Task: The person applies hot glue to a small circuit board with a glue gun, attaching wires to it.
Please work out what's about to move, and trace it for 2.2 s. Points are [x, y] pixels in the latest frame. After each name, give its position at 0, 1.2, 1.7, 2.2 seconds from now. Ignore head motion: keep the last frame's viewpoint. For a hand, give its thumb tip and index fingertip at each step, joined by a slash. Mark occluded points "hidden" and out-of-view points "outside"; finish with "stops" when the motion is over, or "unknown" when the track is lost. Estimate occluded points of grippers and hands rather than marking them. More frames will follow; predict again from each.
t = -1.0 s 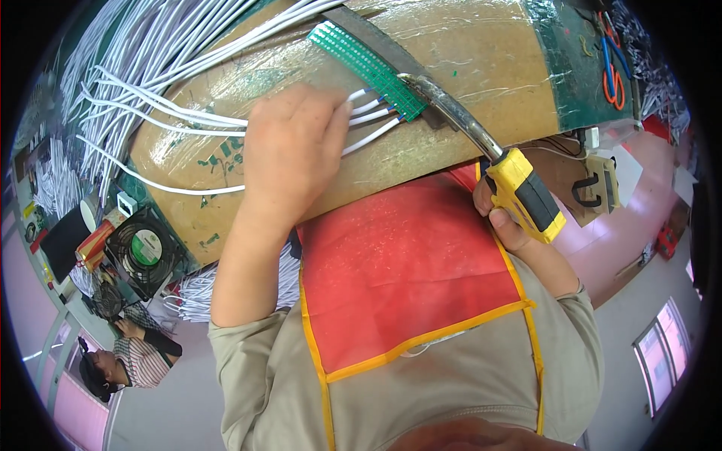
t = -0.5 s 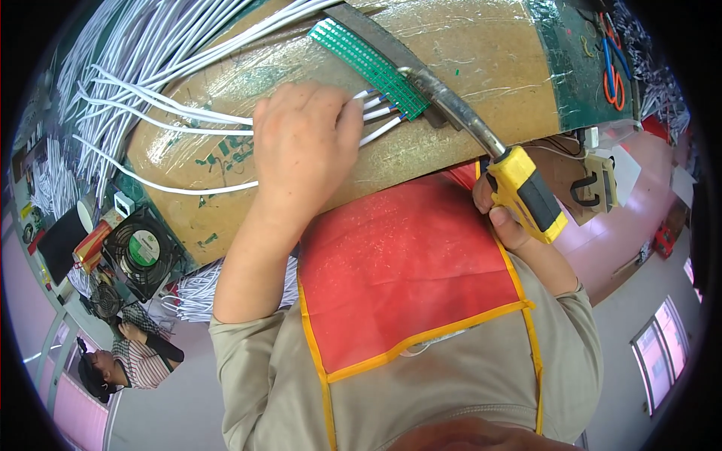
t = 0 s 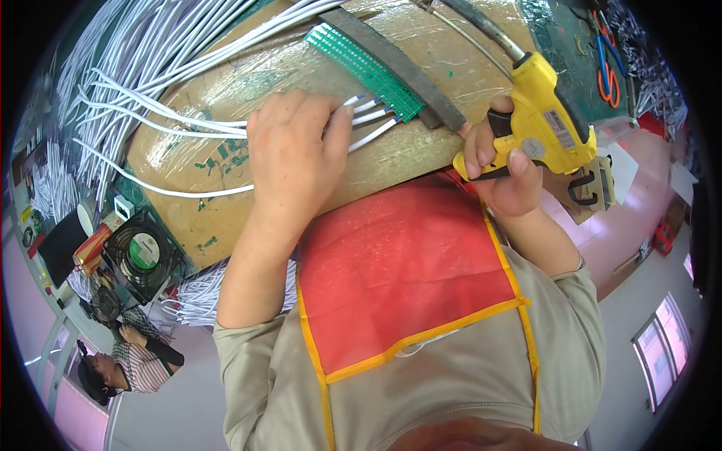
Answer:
yellow gun tool with metal barrel: [538, 95] [513, 125] [496, 105] [503, 157]
dark flat metal bar: [398, 62] [383, 79] stops
small bunch of white wires: [232, 127] [224, 136] stops
right hand: [519, 156]/[486, 96] [480, 191]/[459, 121] [467, 179]/[450, 105] [477, 227]/[459, 151]

